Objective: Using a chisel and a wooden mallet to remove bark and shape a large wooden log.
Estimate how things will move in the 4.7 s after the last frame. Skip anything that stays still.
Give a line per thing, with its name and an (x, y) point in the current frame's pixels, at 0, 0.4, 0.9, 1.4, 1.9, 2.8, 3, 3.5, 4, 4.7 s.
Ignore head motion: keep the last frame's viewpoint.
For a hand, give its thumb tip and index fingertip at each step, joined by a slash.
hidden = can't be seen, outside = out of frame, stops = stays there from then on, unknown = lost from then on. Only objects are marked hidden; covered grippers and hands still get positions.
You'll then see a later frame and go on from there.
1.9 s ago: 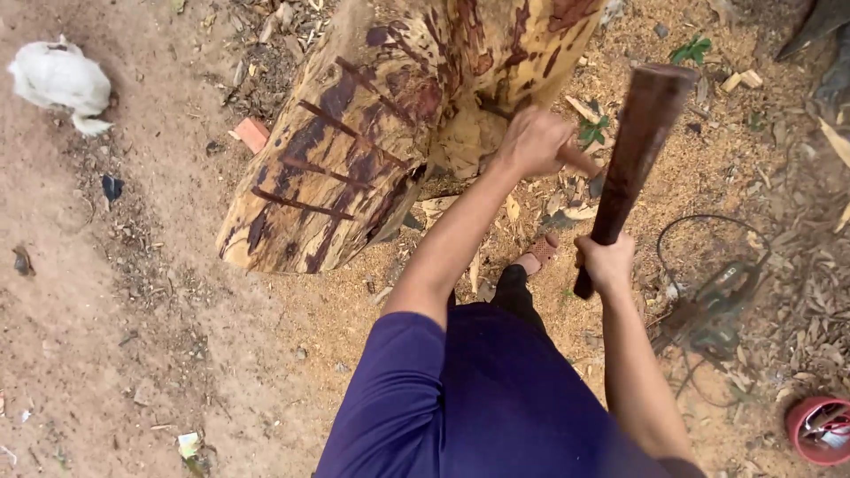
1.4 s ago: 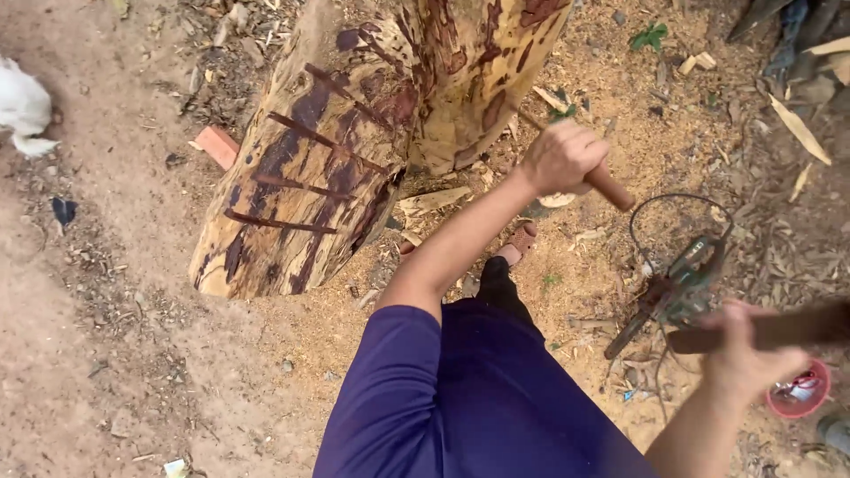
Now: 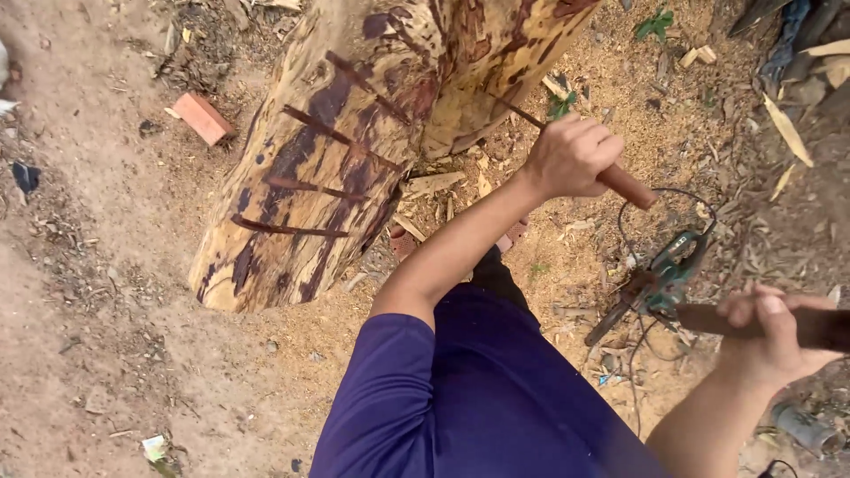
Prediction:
wooden-handled chisel: (579, 154) (594, 125) (584, 135) (575, 113) (574, 96) (585, 129) (556, 131) (552, 126) (544, 123) (499, 278)
dark wooden mallet: (797, 327) (792, 301) (740, 144) (798, 225) (765, 224) (807, 185) (829, 269) (772, 261) (649, 163) (607, 223)
left hand: (632, 163)/(612, 157) (660, 123)/(638, 121) (633, 128)/(609, 134) (607, 97)/(605, 102) (602, 83)/(605, 84) (624, 115)/(607, 121) (600, 121)/(590, 125) (589, 115)/(582, 119) (574, 121)/(566, 121) (515, 259)/(505, 261)
right hand: (767, 298)/(779, 306) (775, 287)/(777, 289) (649, 209)/(658, 217) (691, 204)/(711, 207) (700, 215)/(702, 227) (729, 215)/(737, 220) (730, 225)/(733, 234) (698, 228)/(693, 228) (594, 213)/(607, 223) (668, 264)/(655, 245)

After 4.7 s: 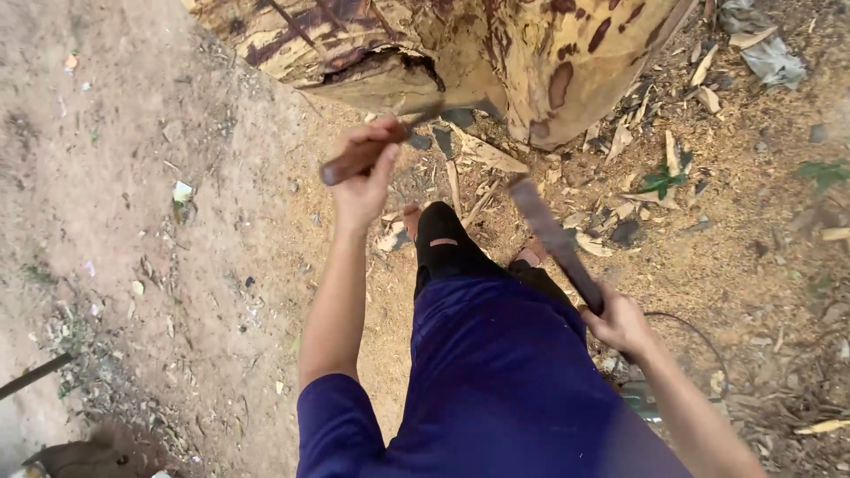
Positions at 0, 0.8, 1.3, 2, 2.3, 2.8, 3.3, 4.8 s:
wooden-handled chisel: (380, 143) (441, 141) (433, 117) (432, 107) (420, 102) (409, 94) (436, 107) (401, 107)
dark wooden mallet: (560, 247) (411, 273) (418, 270) (435, 329) (404, 369) (440, 375) (449, 193) (370, 189)
left hand: (405, 143)/(394, 135) (457, 142)/(456, 128) (449, 113)/(450, 107) (451, 103)/(448, 88) (439, 93)/(434, 86) (429, 78)/(430, 75) (458, 106)/(459, 96) (421, 94)/(424, 82)
right hand: (576, 315)/(584, 298) (526, 296)/(517, 264) (523, 262)/(513, 253) (513, 283)/(511, 272) (511, 325)/(506, 313) (498, 315)/(486, 300) (516, 247)/(515, 233) (425, 252)/(428, 238)

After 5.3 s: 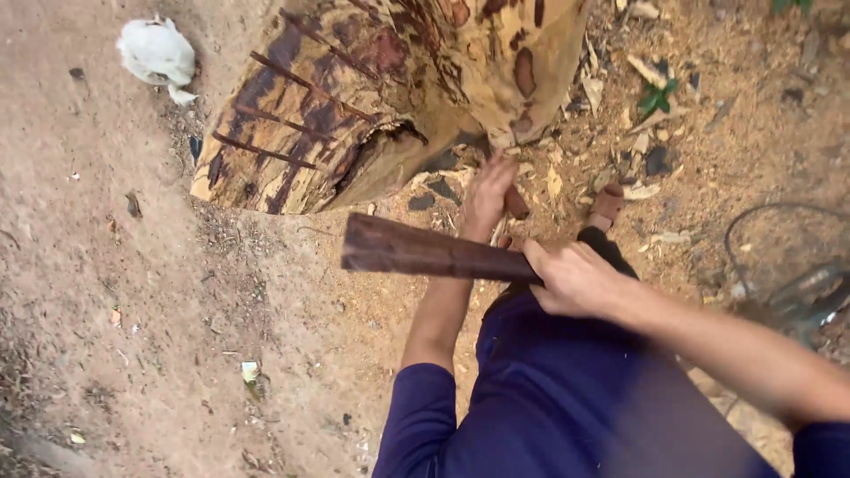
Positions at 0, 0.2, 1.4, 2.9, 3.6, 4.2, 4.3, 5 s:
wooden-handled chisel: (503, 183) (469, 187) (444, 142) (447, 137) (453, 140) (435, 137) (442, 135) (490, 189)
dark wooden mallet: (458, 259) (475, 287) (464, 217) (462, 216) (476, 211) (462, 261) (462, 193) (595, 217)
left hand: (504, 176)/(514, 165) (484, 172)/(484, 163) (459, 146)/(461, 133) (464, 140)/(468, 129) (462, 144)/(467, 134) (446, 133)/(448, 122) (452, 136)/(453, 123) (503, 192)/(501, 178)
right hand: (534, 293)/(537, 267) (555, 311)/(551, 286) (532, 241)/(523, 224) (528, 247)/(521, 226) (537, 237)/(524, 211) (531, 254)/(512, 228) (531, 244)/(520, 218) (627, 276)/(625, 251)

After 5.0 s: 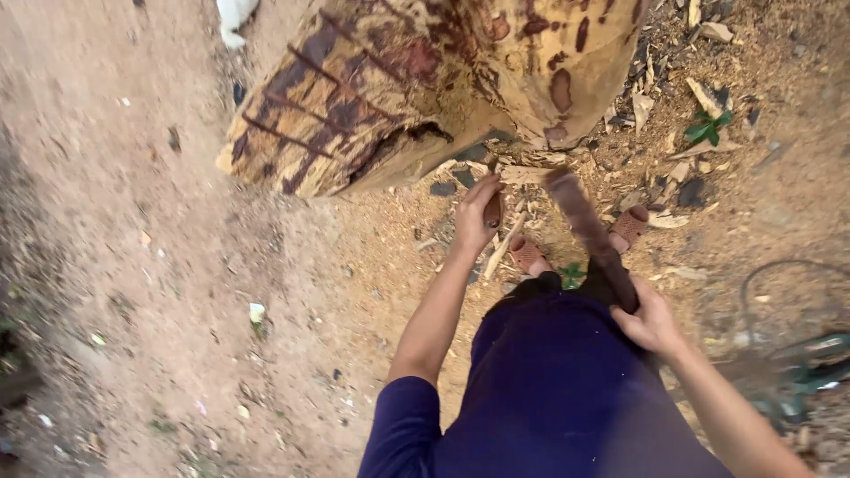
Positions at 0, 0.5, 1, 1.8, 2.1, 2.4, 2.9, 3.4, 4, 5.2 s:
wooden-handled chisel: (493, 197) (512, 161) (494, 137) (496, 124) (476, 128) (454, 125) (455, 148) (448, 147) (577, 189) (463, 152)
dark wooden mallet: (594, 242) (750, 203) (629, 170) (594, 151) (550, 145) (524, 152) (525, 199) (499, 175) (547, 220) (548, 312)
left hand: (505, 202)/(505, 188) (556, 160)/(547, 155) (525, 116)/(529, 127) (508, 110)/(510, 89) (470, 136)/(488, 115) (478, 141)/(479, 139) (452, 139)/(453, 122) (460, 130)/(452, 122) (579, 184)/(569, 164) (469, 136)/(465, 131)
right hand: (611, 305)/(616, 281) (663, 277)/(665, 263) (592, 234)/(594, 238) (578, 209)/(600, 209) (569, 218)/(581, 210) (557, 218)/(565, 210) (579, 214)/(575, 191) (592, 191)/(573, 165) (622, 232)/(616, 207) (603, 238)/(583, 218)

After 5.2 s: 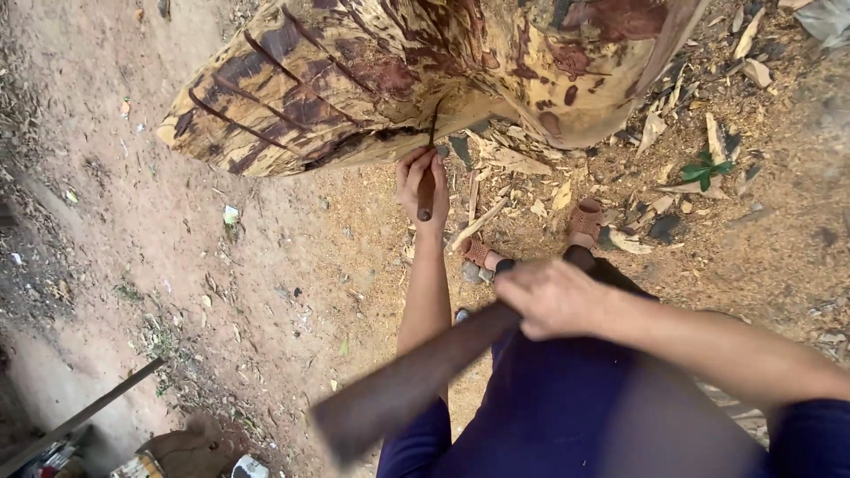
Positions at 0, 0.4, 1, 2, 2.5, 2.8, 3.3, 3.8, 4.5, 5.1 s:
wooden-handled chisel: (428, 170) (421, 168) (466, 171) (422, 166) (421, 168) (466, 178) (418, 167) (414, 171) (475, 189) (432, 227)
dark wooden mallet: (445, 356) (419, 378) (462, 226) (396, 347) (444, 229) (471, 257) (417, 324) (418, 227) (436, 264) (531, 279)
left hand: (437, 155)/(434, 150) (428, 151)/(424, 146) (487, 173)/(487, 167) (430, 154)/(429, 145) (436, 159)/(432, 152) (474, 183)/(478, 170) (429, 162)/(430, 153) (423, 159)/(424, 152) (472, 192)/(477, 180) (440, 232)/(439, 225)
right hand: (515, 305)/(506, 281) (489, 327)/(470, 316) (521, 273)/(522, 241) (469, 307)/(459, 279) (493, 275)/(500, 255) (523, 313)/(531, 289) (481, 309)/(471, 281) (466, 274)/(468, 256) (479, 311)/(485, 282) (537, 336)/(555, 324)

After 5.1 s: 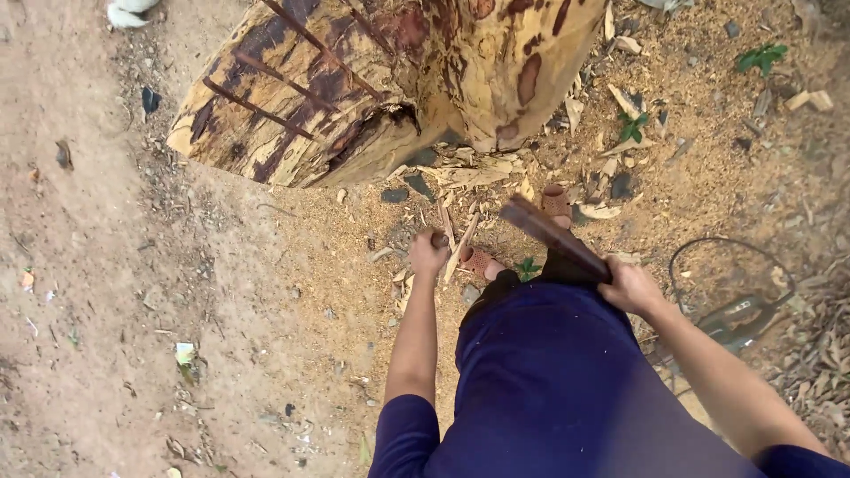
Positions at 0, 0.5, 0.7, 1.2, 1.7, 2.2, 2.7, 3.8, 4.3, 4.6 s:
wooden-handled chisel: (438, 240) (454, 326) (447, 288) (517, 263) (524, 133) (499, 108) (494, 99) (494, 129) (472, 114) (475, 111)
dark wooden mallet: (560, 240) (673, 338) (640, 302) (638, 276) (689, 243) (586, 150) (584, 126) (624, 150) (532, 139) (562, 155)
left hand: (449, 242)/(444, 237) (462, 326)/(462, 326) (457, 293)/(457, 295) (511, 276)/(513, 260) (559, 128)/(547, 135) (529, 112)/(521, 113) (519, 100)/(515, 92) (513, 141)/(511, 123) (493, 117)/(483, 113) (500, 114)/(490, 113)
right hand: (595, 289)/(603, 273) (661, 357)/(670, 361) (641, 327)/(651, 333) (645, 306)/(652, 310) (642, 281)/(649, 285) (549, 203)/(552, 209) (564, 204)/(572, 210) (567, 210)/(574, 218) (532, 214)/(538, 217) (533, 201)/(538, 212)

